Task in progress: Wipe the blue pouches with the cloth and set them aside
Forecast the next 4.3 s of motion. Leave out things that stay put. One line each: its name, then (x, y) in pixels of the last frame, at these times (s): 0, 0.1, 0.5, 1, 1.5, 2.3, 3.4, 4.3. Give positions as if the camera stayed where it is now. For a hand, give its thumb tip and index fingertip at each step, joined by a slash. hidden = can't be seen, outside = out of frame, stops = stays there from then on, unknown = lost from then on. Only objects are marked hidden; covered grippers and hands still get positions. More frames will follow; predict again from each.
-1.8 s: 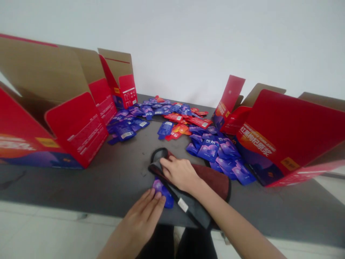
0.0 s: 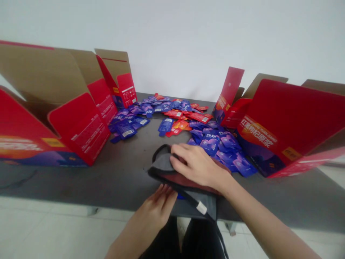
brown and gray cloth: (190, 184) (193, 192) (189, 163) (196, 172) (197, 194) (196, 169) (201, 191) (224, 147)
blue pouch: (180, 195) (179, 193) (177, 182) (180, 184) (180, 159) (182, 181) (180, 158) (176, 176)
left hand: (157, 206)/(174, 195) (157, 207)/(172, 199) (163, 205)/(177, 194) (170, 207)/(180, 196) (170, 205)/(178, 199) (176, 204)/(182, 195) (170, 204)/(179, 201) (157, 195)/(161, 192)
right hand: (170, 159)/(171, 161) (168, 172)/(170, 172) (166, 145)/(167, 144) (166, 157)/(166, 155) (169, 176)/(169, 174) (168, 154)/(168, 153) (172, 177)/(172, 176) (241, 119)/(228, 124)

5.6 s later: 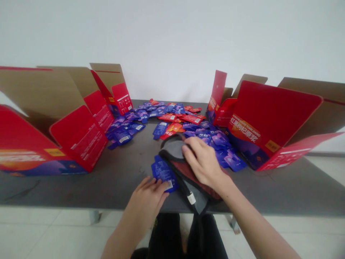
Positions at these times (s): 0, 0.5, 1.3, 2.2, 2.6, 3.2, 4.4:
brown and gray cloth: (189, 176) (184, 167) (187, 167) (188, 173) (188, 185) (191, 188) (182, 133)
blue pouch: (164, 175) (167, 183) (175, 183) (176, 184) (178, 197) (175, 161) (164, 165)
left hand: (163, 191)/(169, 185) (156, 202)/(167, 190) (160, 198)/(173, 189) (164, 198)/(173, 193) (163, 199)/(172, 197) (163, 198)/(173, 197) (156, 172)/(155, 173)
right hand: (183, 148)/(181, 150) (158, 154)/(158, 153) (163, 144)/(164, 144) (167, 161)/(167, 156) (164, 180)/(164, 174) (166, 179)/(168, 179) (183, 116)/(182, 121)

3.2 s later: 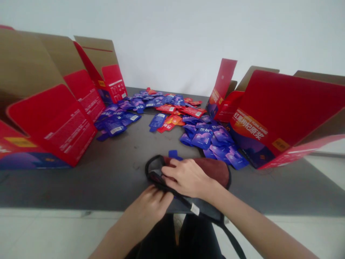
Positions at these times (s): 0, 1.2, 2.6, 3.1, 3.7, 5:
brown and gray cloth: (193, 189) (190, 125) (185, 181) (198, 160) (342, 205) hidden
blue pouch: (174, 156) (161, 160) hidden (170, 169) (221, 137) (205, 129)
left hand: (160, 198)/(171, 196) (154, 170)/(153, 171) (164, 197)/(174, 194) (166, 190)/(175, 182) (234, 135)/(231, 135) (163, 122)/(159, 118)
right hand: (165, 178)/(167, 177) (194, 102)/(190, 110) (161, 160)/(162, 159) (195, 134)/(192, 136) outside unknown

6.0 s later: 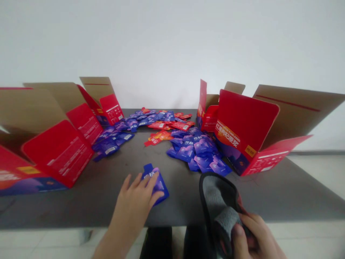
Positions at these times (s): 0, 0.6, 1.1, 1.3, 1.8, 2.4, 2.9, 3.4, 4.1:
brown and gray cloth: hidden (176, 208) (166, 208) (170, 187) (173, 214) (171, 206) (175, 187) (179, 185) (179, 186)
blue pouch: (155, 184) (150, 221) (150, 228) (149, 213) (154, 178) (158, 172) (155, 197) (156, 196) (158, 198)
left hand: (159, 188)/(162, 172) (146, 226)/(155, 224) (129, 242)/(151, 222) (130, 240)/(148, 224) (131, 234)/(150, 228) (140, 217)/(154, 216) (145, 214)/(157, 203) (147, 215)/(158, 205) (149, 211)/(159, 205)

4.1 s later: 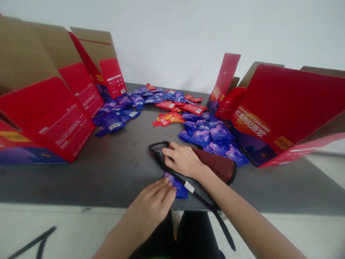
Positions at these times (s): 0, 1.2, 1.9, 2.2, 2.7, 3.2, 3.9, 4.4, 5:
brown and gray cloth: (196, 173) (195, 180) (194, 179) (194, 154) (197, 164) (195, 177) (201, 163) (214, 131) (188, 173)
blue pouch: (176, 184) (180, 198) (179, 190) (178, 173) (180, 177) (176, 152) (180, 178) (160, 161) (161, 148)
left hand: (167, 197)/(176, 191) (167, 198)/(177, 199) (165, 194)/(175, 194) (168, 192)/(178, 187) (169, 194)/(180, 188) (166, 196)/(177, 194) (170, 192)/(179, 190) (152, 177)/(144, 169) (152, 185)/(162, 178)
right hand: (165, 157)/(164, 157) (158, 180)/(164, 178) (168, 177)/(173, 178) (166, 143)/(168, 143) (167, 155)/(168, 155) (166, 172)/(169, 173) (169, 158)/(169, 158) (226, 110)/(218, 120) (157, 164)/(156, 164)

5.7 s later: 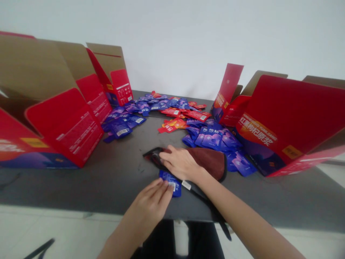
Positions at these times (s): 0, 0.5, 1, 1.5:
brown and gray cloth: (192, 170) (193, 179) (212, 147) (246, 160)
blue pouch: (170, 182) (175, 194) (170, 176) (175, 182)
left hand: (162, 198)/(172, 189) (165, 195)/(175, 193) (159, 186)/(156, 176) (157, 202)/(171, 190)
right hand: (162, 159)/(163, 160) (164, 171)/(163, 171) (218, 130)/(217, 138) (253, 148)/(249, 152)

